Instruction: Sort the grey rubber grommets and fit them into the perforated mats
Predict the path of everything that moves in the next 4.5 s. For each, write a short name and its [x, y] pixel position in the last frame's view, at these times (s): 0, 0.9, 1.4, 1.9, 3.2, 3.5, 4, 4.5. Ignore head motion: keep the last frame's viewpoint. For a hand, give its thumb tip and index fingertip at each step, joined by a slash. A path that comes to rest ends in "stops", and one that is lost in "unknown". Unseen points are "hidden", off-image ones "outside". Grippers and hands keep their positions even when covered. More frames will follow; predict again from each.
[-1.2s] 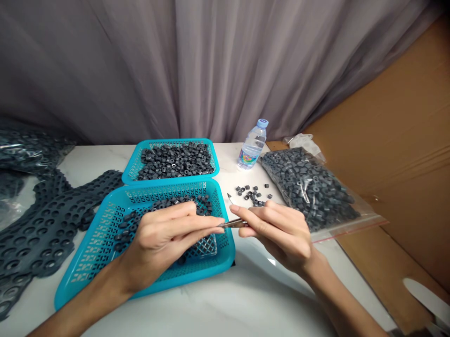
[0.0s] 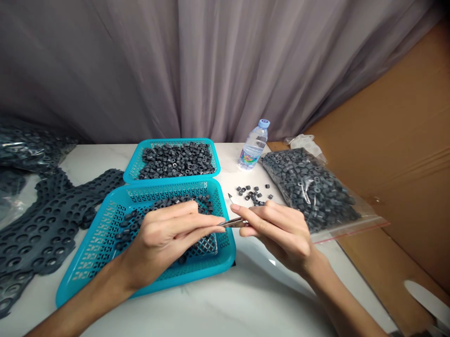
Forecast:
small metal snips with reddish handle: [235, 223] [235, 223] [235, 222] [248, 185] [227, 175] [227, 179] stops
handful of grey rubber grommets: [221, 225] [221, 225] [222, 224] [220, 222] hidden hidden [114, 209] [111, 224]
left hand: [210, 230]/[224, 220] [211, 229]/[225, 219] [211, 229]/[224, 220] [211, 227]/[223, 219] [163, 197]/[172, 203] [159, 187]/[157, 205] [123, 195]/[126, 206] [117, 210]/[132, 209]
right hand: [244, 229]/[236, 206] [244, 227]/[236, 205] [246, 228]/[237, 206] [256, 194]/[250, 178] [274, 173]/[267, 177] [244, 174]/[243, 174] [188, 291]/[179, 266] [110, 263]/[120, 263]

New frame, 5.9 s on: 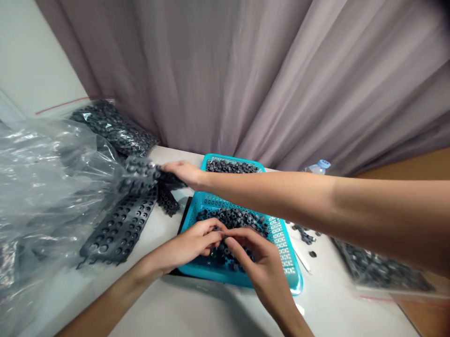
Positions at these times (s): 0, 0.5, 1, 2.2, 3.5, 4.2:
handful of grey rubber grommets: [212, 231] [212, 231] [217, 225] [212, 231] [215, 233] [213, 241]
left hand: [227, 233]/[227, 237] [220, 222]/[229, 223] [223, 224]/[231, 222] [217, 219]/[230, 220] [227, 239]/[226, 237] [233, 250]/[231, 238]
right hand: [229, 241]/[224, 234] [236, 234]/[229, 225] [237, 234]/[233, 224] [235, 233]/[230, 225] [221, 323]/[207, 299] [209, 324]/[194, 306]

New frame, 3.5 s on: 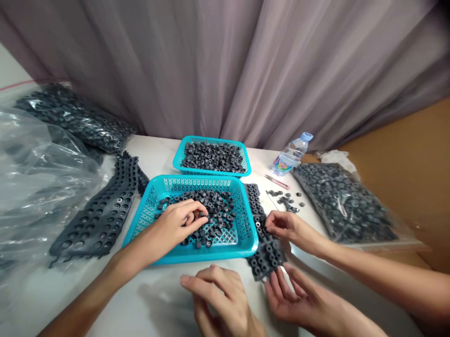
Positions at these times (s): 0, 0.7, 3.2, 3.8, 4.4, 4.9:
left hand: [209, 219]/[209, 218] [214, 229]/[214, 218] unknown
right hand: [203, 295]/[182, 277] [193, 298]/[176, 284] [175, 299]/[179, 278] stops

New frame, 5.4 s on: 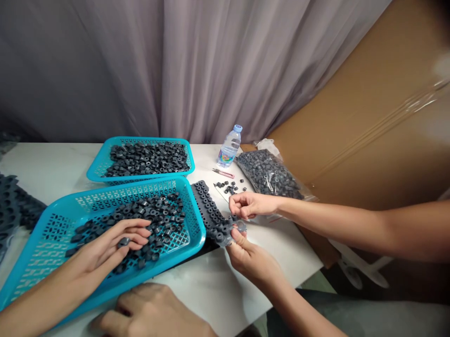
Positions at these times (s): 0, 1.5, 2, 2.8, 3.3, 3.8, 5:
handful of grey rubber grommets: [123, 242] hidden hidden [146, 243] [138, 246] [133, 249] [137, 246]
grey rubber grommet: hidden hidden [151, 250] [161, 245] [182, 242] hidden [156, 248]
left hand: [136, 240]/[147, 225] [145, 246]/[157, 239] [148, 249]/[155, 236] [142, 245]/[152, 238] [131, 242]/[149, 237] [133, 243]/[146, 241] [130, 233]/[153, 234]
right hand: [108, 333]/[114, 303] [155, 267]/[150, 250] [157, 260]/[153, 245] [166, 257]/[164, 250] [192, 187]/[199, 186] unknown

